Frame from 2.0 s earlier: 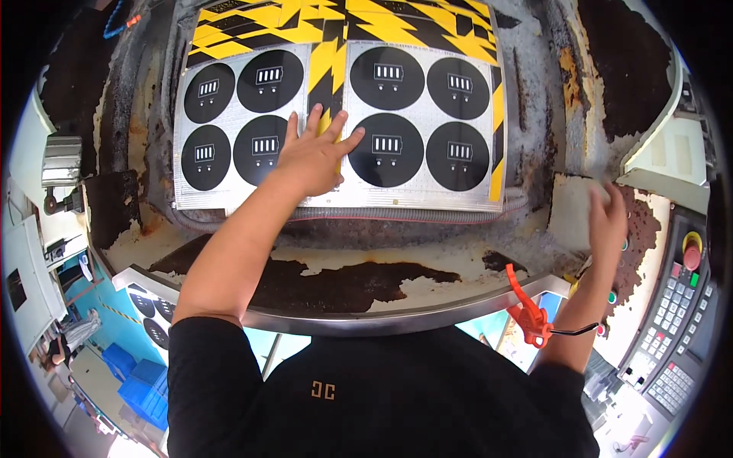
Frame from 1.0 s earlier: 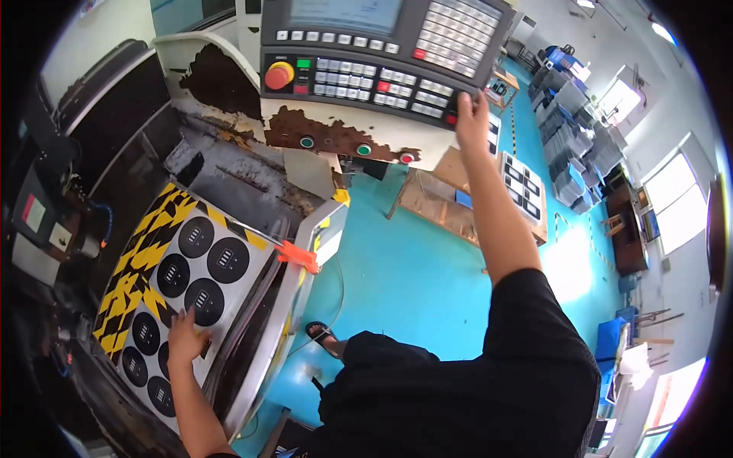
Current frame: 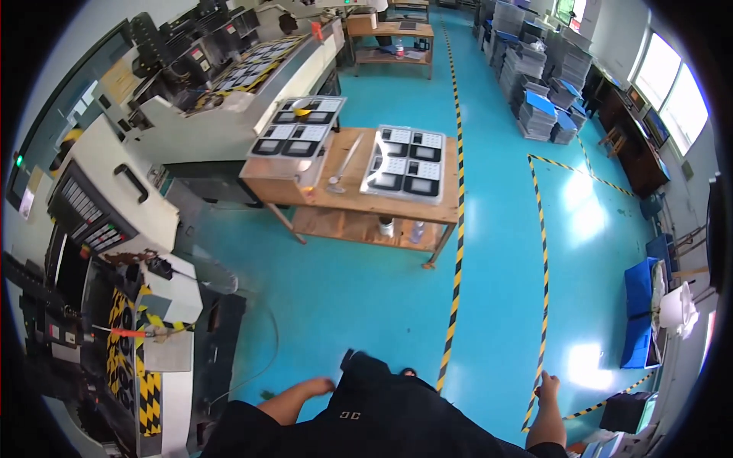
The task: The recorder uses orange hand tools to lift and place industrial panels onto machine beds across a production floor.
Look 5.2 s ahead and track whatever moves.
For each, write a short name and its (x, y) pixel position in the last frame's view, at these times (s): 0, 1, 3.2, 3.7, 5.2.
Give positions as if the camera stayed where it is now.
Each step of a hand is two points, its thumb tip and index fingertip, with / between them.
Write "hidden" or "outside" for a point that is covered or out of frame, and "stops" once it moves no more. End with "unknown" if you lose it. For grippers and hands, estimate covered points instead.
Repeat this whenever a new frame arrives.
orange air blow gun: (317, 31) (317, 31) (317, 31) (307, 21) (280, 19)
left hand: (340, 387)/(339, 384) (478, 192)/(477, 206) outside (306, 102)/(285, 105) (315, 82)/(309, 85)
right hand: (531, 378)/(534, 381) (558, 170)/(556, 171) (318, 39)/(311, 35) (314, 27)/(309, 29) (289, 23)/(285, 21)

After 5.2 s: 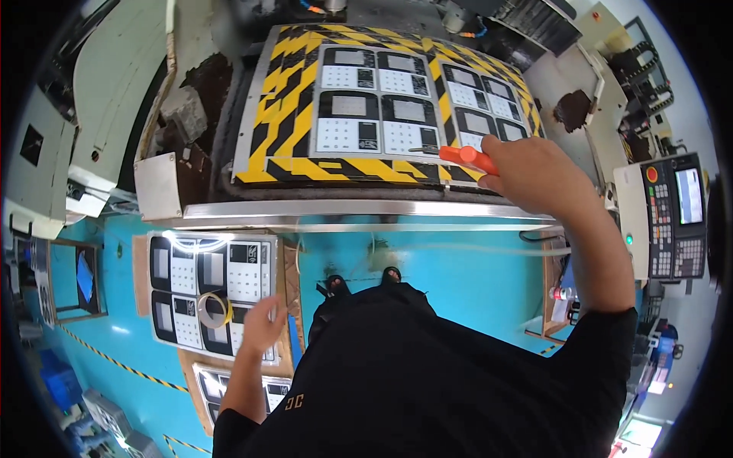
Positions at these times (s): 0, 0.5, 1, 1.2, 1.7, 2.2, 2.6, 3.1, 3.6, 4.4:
orange air blow gun: (467, 158) (556, 180) (584, 188) (507, 180) (492, 129) (513, 106) (553, 199) (483, 185) (404, 112) (520, 137)
left hand: (284, 312)/(281, 296) (317, 325)/(320, 326) (307, 314)/(309, 319) (314, 320)/(313, 323) (333, 309)/(333, 309) (324, 300)/(324, 299) (324, 291)/(325, 294) (334, 284)/(330, 284) (324, 302)/(324, 301) (322, 292)/(325, 296)
right hand: (489, 183)/(501, 159) (568, 202)/(575, 191) (582, 202)/(588, 200) (527, 190)/(535, 188) (491, 144)/(497, 145) (505, 115)/(513, 119) (547, 209)/(557, 213) (484, 202)/(490, 193) (400, 135)/(413, 135) (518, 151)/(520, 153)

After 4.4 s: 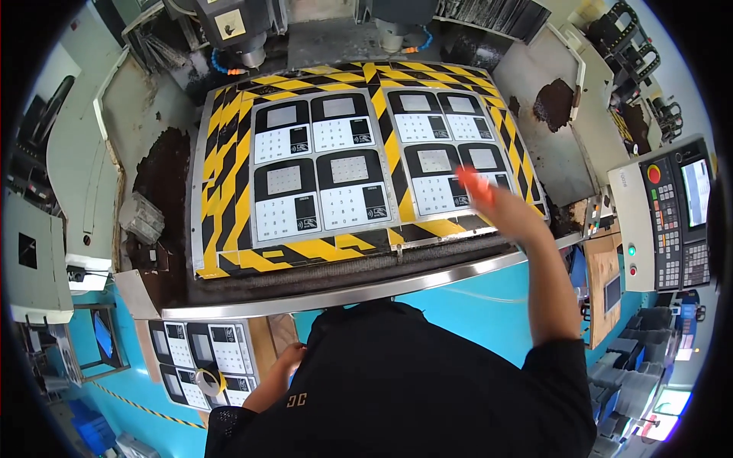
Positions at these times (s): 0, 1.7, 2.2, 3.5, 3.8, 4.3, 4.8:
orange air blow gun: (474, 185) (432, 250) (553, 236) (573, 242) stops
left hand: (308, 348)/(312, 350) (312, 338)/(317, 339) (190, 295)/(197, 298) (254, 224)/(251, 231) (251, 224)/(251, 232) (244, 224)/(242, 233) (244, 225)/(244, 235)
right hand: (474, 202)/(481, 197) (475, 266)/(482, 260) (548, 246)/(555, 239) (512, 180)/(516, 192) (514, 178)/(515, 189) (516, 176)/(518, 191) (514, 176)/(513, 188)

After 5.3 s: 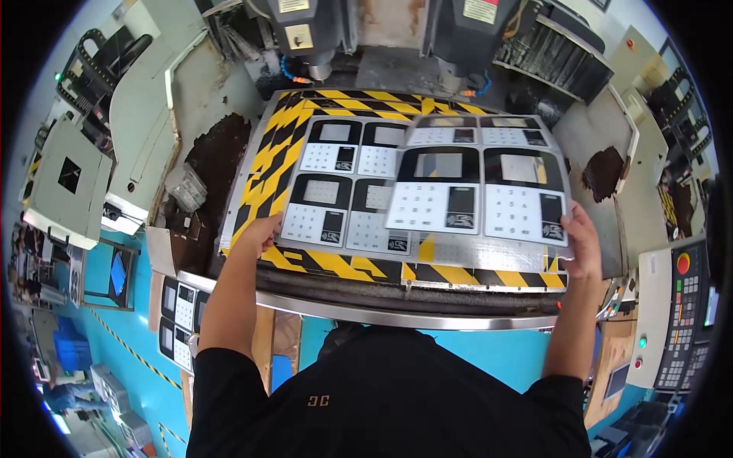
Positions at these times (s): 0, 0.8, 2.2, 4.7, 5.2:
orange air blow gun: (587, 322) (587, 322) (281, 457) (357, 173) (349, 297)
printed sheet of four keypad panels: (481, 177) (343, 188) (229, 420) stops
printed sheet of four keypad panels: (347, 181) (333, 208) hidden hidden hidden
left hand: (281, 213)/(278, 231) (263, 215)/(269, 208) (249, 456)/(247, 452) (195, 363)/(216, 334) (293, 347)/(298, 350)
right hand: (565, 217)/(558, 201) (465, 265)/(469, 253) (320, 436)/(320, 426) (373, 189)/(393, 194) (387, 334)/(413, 325)

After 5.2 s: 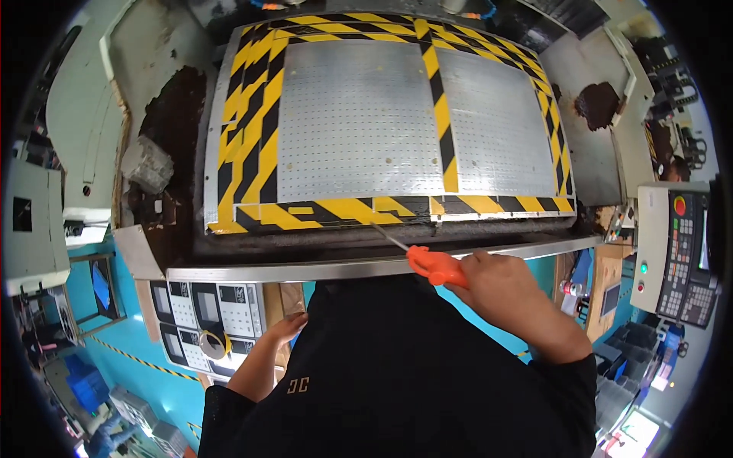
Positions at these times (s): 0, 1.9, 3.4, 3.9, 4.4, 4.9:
orange air blow gun: (436, 267) (487, 93) (454, 89) (491, 102) (473, 124) (438, 205)
left hand: (307, 313)/(310, 314) (309, 347)/(309, 346) (261, 362)/(270, 368) (261, 364)/(270, 373) (266, 368)/(275, 373) (340, 419)/(342, 416)
right hand: (449, 289)/(472, 273) (452, 94)/(447, 96) (454, 96)/(463, 108) (482, 109)/(485, 116) (461, 133)/(470, 147) (423, 223)/(425, 180)

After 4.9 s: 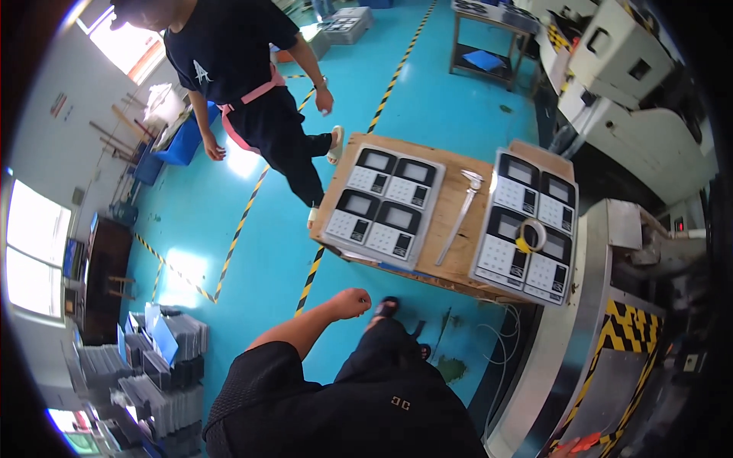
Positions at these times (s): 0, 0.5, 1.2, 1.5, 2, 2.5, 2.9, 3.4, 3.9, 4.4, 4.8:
pink waist strap: (229, 112) (168, 212) (121, 293) (118, 336) (140, 328) (154, 305) (153, 295) (149, 314) (154, 302) (129, 306) (110, 266)
left hand: (367, 304)/(366, 305) (175, 219)/(164, 214) (125, 300)/(122, 301) (124, 338)/(121, 330) (120, 326)/(120, 324) (113, 298)/(114, 292) (110, 292)/(115, 290) (110, 304)/(114, 305) (113, 298)/(114, 296) (115, 296)/(114, 294) (127, 272)/(131, 268)
right hand: (578, 436)/(596, 436) (509, 388)/(513, 387) (366, 283)/(374, 277) (320, 298)/(328, 290) (206, 335)/(211, 324) (233, 353)/(241, 344) (249, 370)/(260, 363) (200, 378)/(206, 368) (129, 363)/(127, 354) (118, 309)/(118, 303) (120, 281)/(123, 279)

